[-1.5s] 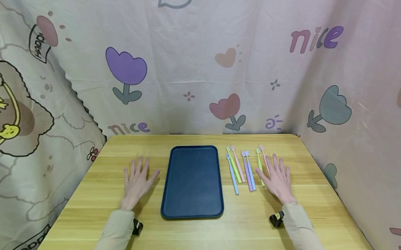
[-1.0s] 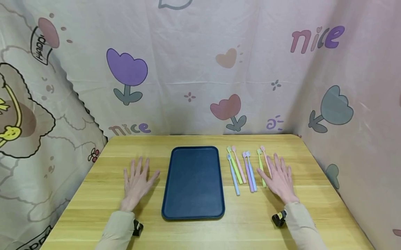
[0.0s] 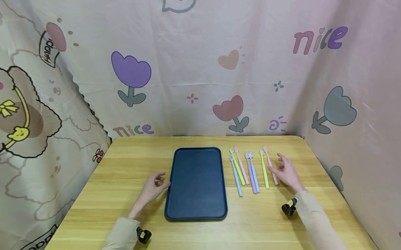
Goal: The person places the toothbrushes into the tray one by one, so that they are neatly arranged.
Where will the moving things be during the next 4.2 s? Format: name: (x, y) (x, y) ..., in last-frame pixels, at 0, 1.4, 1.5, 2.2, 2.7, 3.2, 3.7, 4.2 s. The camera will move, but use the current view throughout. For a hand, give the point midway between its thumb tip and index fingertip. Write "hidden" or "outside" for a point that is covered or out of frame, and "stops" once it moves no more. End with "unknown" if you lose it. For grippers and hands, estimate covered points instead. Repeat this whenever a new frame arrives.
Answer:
pink toothbrush: (271, 165) (270, 166) (270, 166) (270, 166) (271, 165) (267, 162) (257, 160) (240, 165)
right hand: (271, 161) (269, 165) (269, 165) (270, 166) (269, 166) (265, 162) (254, 163) (236, 167)

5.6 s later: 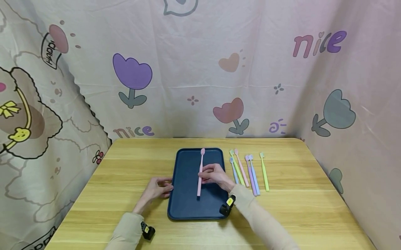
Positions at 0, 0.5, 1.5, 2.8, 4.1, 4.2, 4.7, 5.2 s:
pink toothbrush: (200, 172) (193, 174) (185, 175) (183, 176) stops
right hand: (195, 176) (187, 177) (179, 177) (176, 179) (176, 179) (177, 178) (203, 174) (255, 171)

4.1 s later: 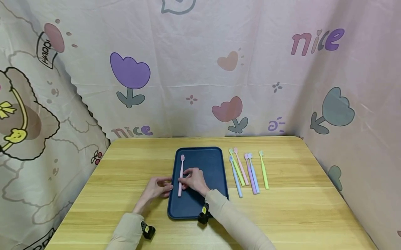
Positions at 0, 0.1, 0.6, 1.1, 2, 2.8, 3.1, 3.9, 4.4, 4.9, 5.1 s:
lime green toothbrush: (264, 169) (264, 169) (264, 169) (264, 169) (264, 170) (264, 171) (264, 170) (257, 168) (244, 166) (227, 168) (222, 169)
right hand: (175, 179) (176, 178) (202, 174) (255, 169) (261, 173) (262, 175) (263, 175) (255, 172) (242, 171) (223, 173) (219, 174)

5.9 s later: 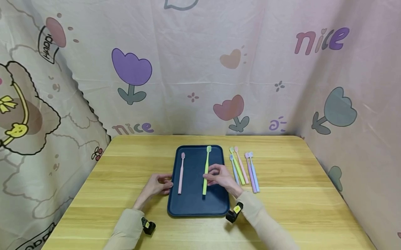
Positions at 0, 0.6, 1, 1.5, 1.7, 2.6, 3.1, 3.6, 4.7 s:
lime green toothbrush: (206, 170) (198, 172) (194, 172) (191, 173) stops
right hand: (201, 175) (192, 176) (188, 176) (185, 178) (184, 178) (183, 177) (182, 176) (183, 176) (252, 172)

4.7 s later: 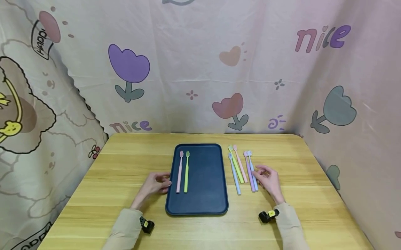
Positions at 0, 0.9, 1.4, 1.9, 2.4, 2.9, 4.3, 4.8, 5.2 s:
light blue toothbrush: (253, 171) (255, 171) (255, 172) (255, 171) (255, 169) (255, 167) (224, 170) (213, 172) (206, 172)
right hand: (251, 171) (251, 174) (252, 175) (253, 174) (252, 172) (252, 171) (220, 173) (208, 176) (200, 176)

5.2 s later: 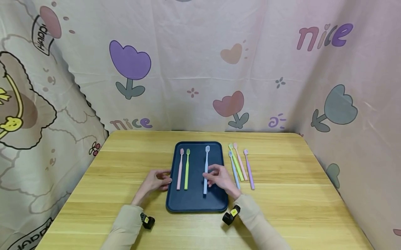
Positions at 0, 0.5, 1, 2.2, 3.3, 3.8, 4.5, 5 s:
light blue toothbrush: (206, 170) (201, 170) (197, 170) (196, 170) stops
right hand: (201, 174) (195, 174) (191, 175) (191, 175) (188, 174) (188, 174) (188, 174) (213, 169)

